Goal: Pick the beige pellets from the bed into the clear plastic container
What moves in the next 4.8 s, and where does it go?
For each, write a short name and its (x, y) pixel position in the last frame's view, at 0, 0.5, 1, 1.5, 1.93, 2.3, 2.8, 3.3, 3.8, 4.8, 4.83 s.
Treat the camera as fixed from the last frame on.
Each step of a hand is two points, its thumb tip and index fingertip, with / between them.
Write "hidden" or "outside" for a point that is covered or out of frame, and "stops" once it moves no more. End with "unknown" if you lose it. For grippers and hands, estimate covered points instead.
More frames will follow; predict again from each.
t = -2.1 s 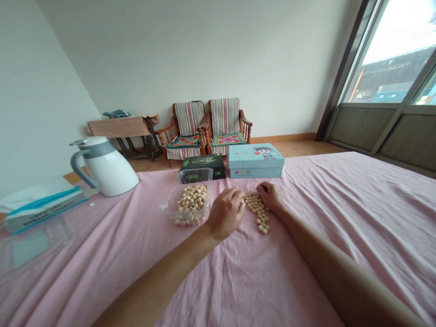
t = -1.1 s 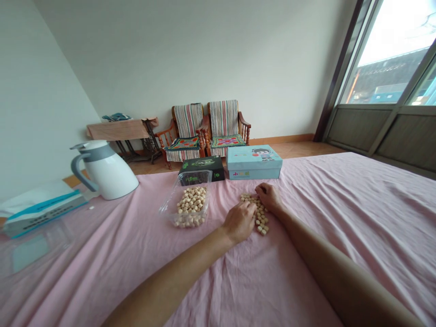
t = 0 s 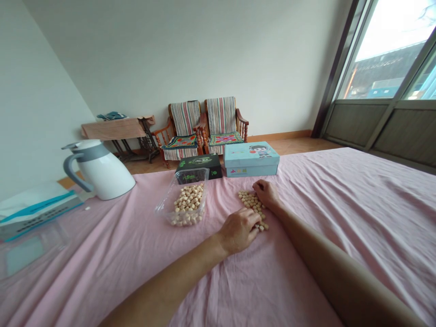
beige pellet: (257, 228) (257, 228) (257, 228) (257, 228) (257, 228) (259, 228) (203, 178) hidden hidden hidden hidden
left hand: (260, 230)/(260, 228) (205, 177)/(208, 176) (256, 222)/(255, 219) (231, 190)/(232, 190) (235, 196)/(237, 196) (264, 234)/(259, 230) (211, 176)/(209, 176) (203, 194)/(203, 194) (180, 218)/(182, 214) (171, 213)/(177, 209) (171, 213)/(177, 209)
right hand: (255, 185)/(254, 189) (255, 185)/(254, 189) (255, 185)/(254, 190) (255, 185)/(254, 190) (255, 185)/(254, 190) (254, 185)/(254, 189) (255, 185)/(254, 190) (254, 186)/(253, 190) (250, 190)/(247, 190) (219, 184)/(217, 185) (214, 184)/(212, 185)

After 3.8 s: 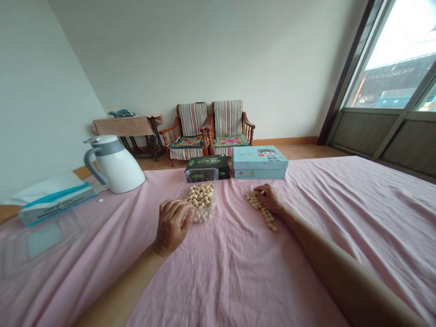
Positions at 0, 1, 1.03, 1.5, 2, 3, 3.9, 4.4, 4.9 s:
left hand: (192, 214)/(194, 210) (184, 208)/(189, 205) (184, 209)/(189, 205) (185, 208)/(190, 207) (185, 209)/(190, 207) (185, 209)/(190, 207) (176, 204)/(179, 197) (182, 209)/(189, 207) (184, 209)/(188, 210)
right hand: (257, 192)/(254, 192) (229, 184)/(226, 185) (224, 183)/(221, 185) (245, 186)/(243, 190) unknown

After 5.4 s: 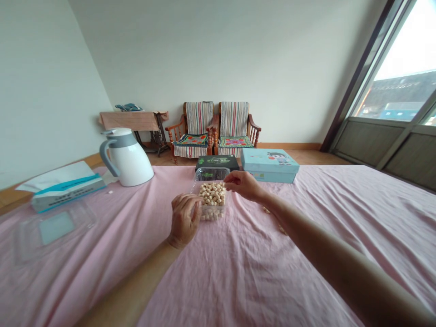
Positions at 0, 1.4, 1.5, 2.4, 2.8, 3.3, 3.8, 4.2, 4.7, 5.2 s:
right hand: (229, 184)/(227, 183) (258, 187)/(253, 187) (267, 193)/(264, 194) (234, 182)/(229, 178) (264, 202)/(261, 201) (237, 184)/(233, 181) (269, 196)/(266, 197) (268, 196)/(264, 196) (243, 180)/(239, 179) (274, 200)/(274, 201)

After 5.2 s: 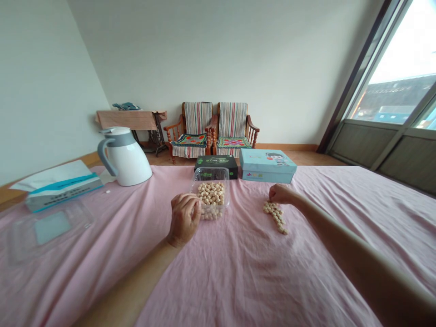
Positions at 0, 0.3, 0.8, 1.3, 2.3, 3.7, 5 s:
left hand: (199, 204)/(202, 206) (200, 204)/(203, 207) (200, 204)/(203, 207) (200, 204)/(204, 206) (199, 204)/(203, 207) (200, 204)/(202, 208) (192, 200)/(198, 197)
right hand: (272, 200)/(272, 201) (250, 188)/(247, 189) (262, 192)/(256, 193) (261, 191)/(259, 192) (259, 193)/(258, 194) (241, 183)/(239, 185) (232, 183)/(229, 181)

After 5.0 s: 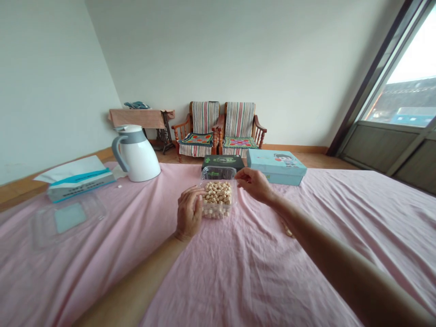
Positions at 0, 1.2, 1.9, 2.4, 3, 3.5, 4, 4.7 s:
left hand: (200, 198)/(206, 195) (299, 234)/(297, 232) (289, 225)/(289, 226) (283, 217)/(286, 218) (270, 203)/(275, 206) (277, 207)/(280, 209) (239, 173)/(240, 172) (274, 203)/(277, 206)
right hand: (240, 182)/(237, 181) (299, 188)/(294, 194) (296, 188)/(293, 194) (295, 189)/(292, 195) (296, 189)/(293, 195) (291, 190)/(289, 196) (286, 190)/(284, 197) (289, 187)/(285, 195)

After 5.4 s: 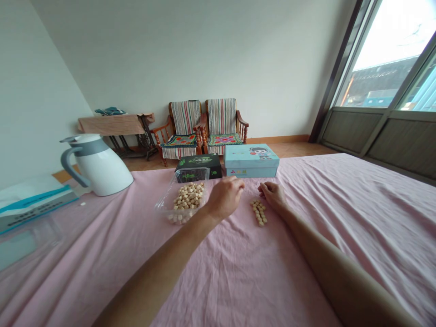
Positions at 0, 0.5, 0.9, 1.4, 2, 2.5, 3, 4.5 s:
beige pellet: hidden hidden hidden (263, 224) (220, 181) hidden hidden hidden
left hand: (240, 189)/(243, 190) (247, 196)/(249, 198) (196, 165)/(197, 162) (263, 225)/(265, 226) (218, 183)/(219, 184) (255, 218)/(259, 218) (246, 207)/(249, 209) (200, 171)/(202, 169)

